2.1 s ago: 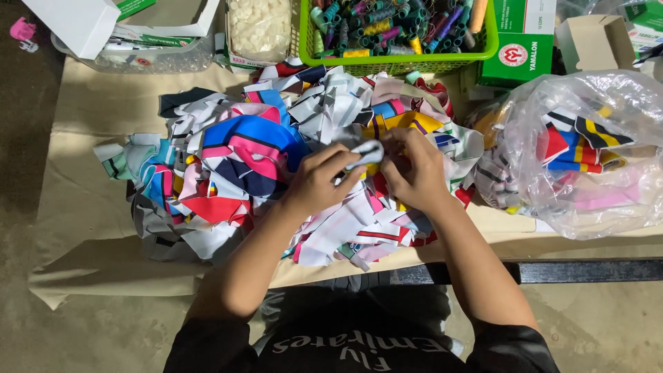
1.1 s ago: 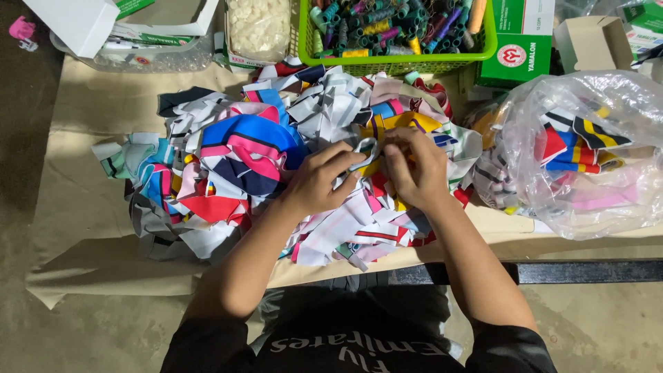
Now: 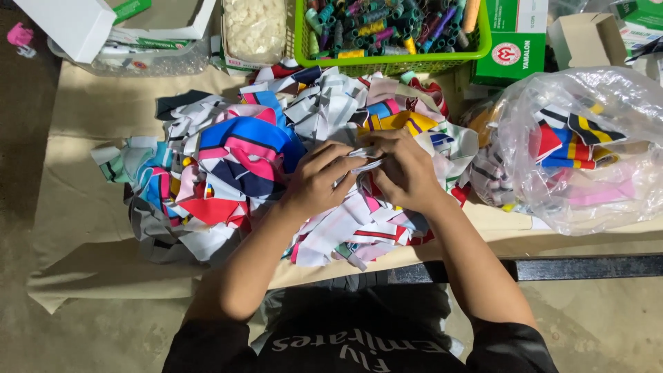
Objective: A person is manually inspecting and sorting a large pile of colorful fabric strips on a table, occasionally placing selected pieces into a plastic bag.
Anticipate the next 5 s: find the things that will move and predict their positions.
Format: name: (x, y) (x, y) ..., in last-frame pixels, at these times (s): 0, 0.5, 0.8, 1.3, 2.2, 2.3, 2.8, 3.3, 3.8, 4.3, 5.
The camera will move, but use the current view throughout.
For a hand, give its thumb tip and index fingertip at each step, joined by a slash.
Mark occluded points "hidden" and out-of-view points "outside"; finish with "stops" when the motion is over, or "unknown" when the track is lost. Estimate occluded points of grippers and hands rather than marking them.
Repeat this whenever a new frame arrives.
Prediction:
left hand: (354, 163)/(366, 165) (356, 165)/(362, 162) (353, 162)/(360, 161) (353, 157)/(362, 156) (354, 160)/(364, 158) (353, 158)/(361, 157) (350, 157)/(363, 150) (353, 158)/(361, 141) (360, 162)/(366, 140) (362, 170)/(362, 131) (347, 150)/(350, 144)
right hand: (369, 165)/(368, 154) (373, 168)/(375, 160) (372, 169)/(372, 160) (371, 165)/(368, 157) (374, 167)/(363, 151) (375, 165)/(367, 155) (356, 171)/(364, 153) (377, 155)/(379, 125) (372, 158)/(369, 151) (372, 159)/(372, 155) (361, 163)/(364, 144)

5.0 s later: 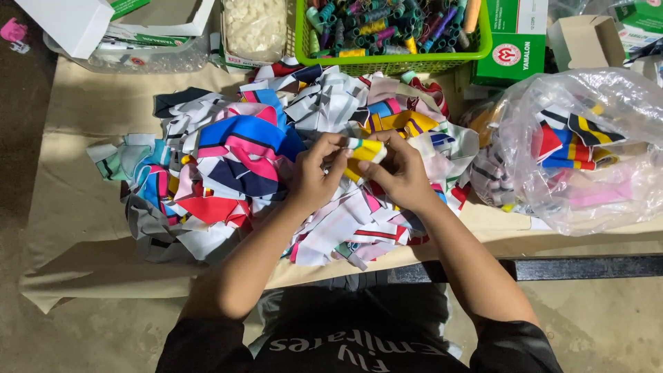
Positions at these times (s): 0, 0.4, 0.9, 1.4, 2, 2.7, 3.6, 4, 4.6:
yellow, green and white fabric strip: (365, 152) (355, 161) (363, 165) (637, 208) (554, 145) stops
pink, red and white fabric strip: (400, 94) (400, 94) (400, 94) (400, 94) (400, 94) (400, 94) (396, 99) (404, 111) (394, 98)
left hand: (348, 150)/(351, 144) (353, 160)/(353, 150) (354, 164)/(353, 149) (359, 167)/(361, 164) (359, 163)/(362, 161) (371, 164)/(373, 162) (394, 102)/(405, 90) (395, 111)/(402, 104) (426, 185)/(425, 182)
right hand: (362, 164)/(365, 145) (372, 165)/(359, 151) (370, 165)/(352, 153) (633, 224)/(642, 231) (403, 190)/(413, 164) (404, 140)/(420, 166) (404, 138)/(416, 115) (409, 134)/(413, 129) (379, 172)/(389, 134)

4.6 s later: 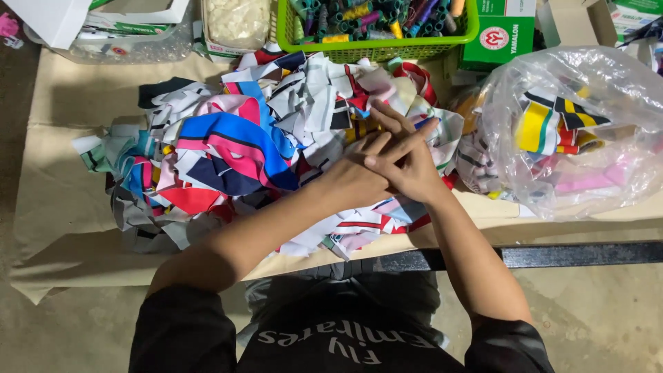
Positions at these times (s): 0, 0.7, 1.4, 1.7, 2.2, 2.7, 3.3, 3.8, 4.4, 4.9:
pink, red and white fabric strip: (374, 84) (374, 84) (377, 97) (376, 101) (349, 117) (340, 119) (385, 142) (345, 127) (323, 112) (276, 115)
left hand: (410, 172)/(408, 169) (397, 166)/(404, 155) (351, 111)/(356, 96) (350, 119)/(349, 123) (326, 132)/(324, 141) (333, 129)/(328, 129) (340, 171)/(333, 179) (314, 144)/(325, 140) (302, 106)/(306, 94) (231, 101)/(207, 82)
right hand: (362, 159)/(371, 120) (394, 135)/(410, 101) (393, 128)/(392, 116) (390, 128)/(395, 113) (370, 145)/(392, 145) (353, 134)/(366, 105) (437, 106)/(430, 84) (382, 122)/(383, 117) (365, 139)/(368, 134) (365, 144)/(367, 140)

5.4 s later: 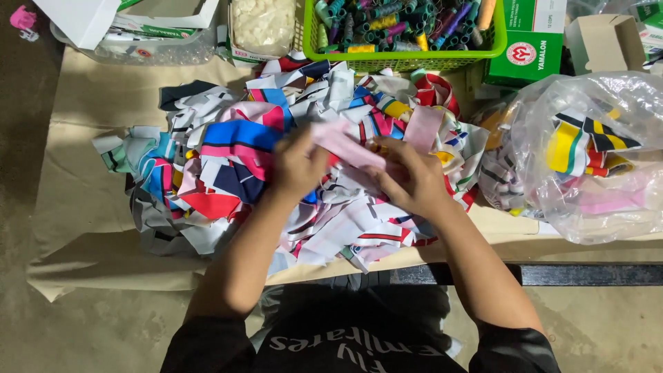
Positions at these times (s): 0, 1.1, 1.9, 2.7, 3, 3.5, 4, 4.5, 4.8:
pink, red and white fabric strip: (350, 148) (289, 133) (364, 161) (367, 178) (363, 148) (382, 142) (363, 139) (340, 143) (368, 140)
left hand: (322, 139)/(331, 133) (232, 113)/(237, 96) (349, 149)/(341, 163) (367, 172)/(362, 172) (331, 144)/(333, 148) (337, 145)/(343, 140) (304, 135)/(284, 92) (306, 129)/(305, 121) (360, 173)/(371, 145)
right hand: (371, 169)/(376, 145) (373, 165)/(372, 161) (372, 179)/(372, 151) (380, 174)/(368, 168) (402, 152)/(391, 146) (424, 140)/(412, 122) (473, 110)/(479, 98) (414, 140)/(412, 131) (379, 156)/(376, 146)

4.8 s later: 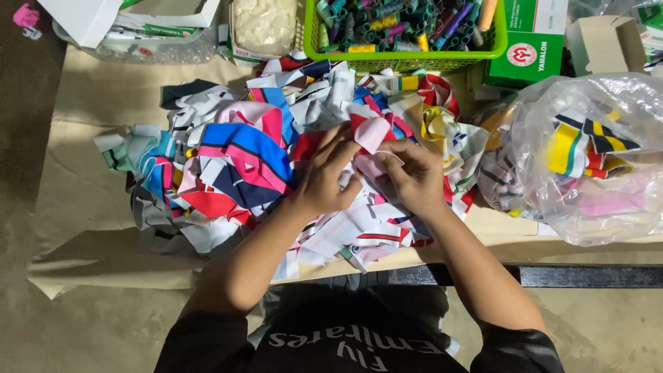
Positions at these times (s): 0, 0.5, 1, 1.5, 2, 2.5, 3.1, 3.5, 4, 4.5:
pink, red and white fabric strip: (369, 138) (349, 140) (367, 140) (363, 149) (370, 160) (364, 157) (351, 148) (362, 155) (329, 131) (341, 113)
left hand: (360, 171)/(371, 143) (319, 128)/(318, 142) (361, 143)/(351, 146) (338, 136)/(335, 140) (344, 148)/(347, 145) (358, 149)/(361, 148) (375, 166)/(376, 164) (365, 151)/(372, 157) (262, 96)/(276, 96) (198, 89)/(211, 96)
right hand: (380, 154)/(377, 145) (413, 134)/(405, 129) (397, 141)/(394, 133) (386, 180)/(375, 158) (392, 173)/(390, 170) (385, 177)/(389, 172) (372, 166)/(379, 161) (365, 176)/(370, 171) (381, 161)/(377, 148) (454, 129)/(440, 124)

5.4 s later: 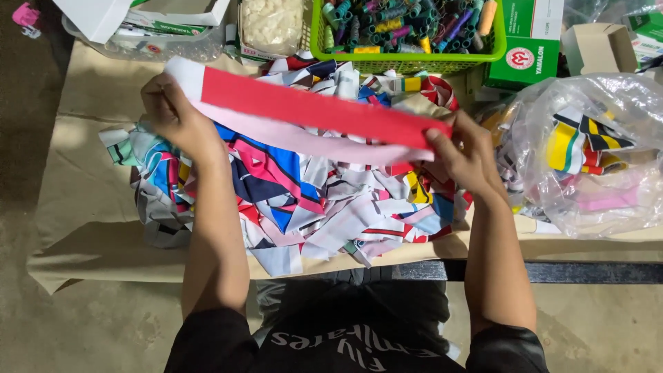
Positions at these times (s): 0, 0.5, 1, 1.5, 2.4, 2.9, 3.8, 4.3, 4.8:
pink, red and white fabric strip: (316, 114) (339, 104) (341, 98) (336, 100) (343, 113) (341, 112) (358, 117) (364, 113) (373, 118)
left hand: (166, 81)/(174, 81) (202, 79)/(203, 72) (220, 88)/(215, 73) (213, 84)/(195, 70) (236, 92)/(239, 83) (232, 89)/(232, 89) (260, 72)/(263, 66) (425, 123)/(429, 123) (426, 145)/(431, 136)
right hand: (422, 135)/(428, 137) (452, 111)/(468, 96) (469, 104)/(484, 91) (471, 107)/(467, 109) (449, 114)/(448, 104) (457, 111)/(462, 105) (455, 117)/(462, 115) (435, 123)/(434, 119) (418, 142)/(424, 124)

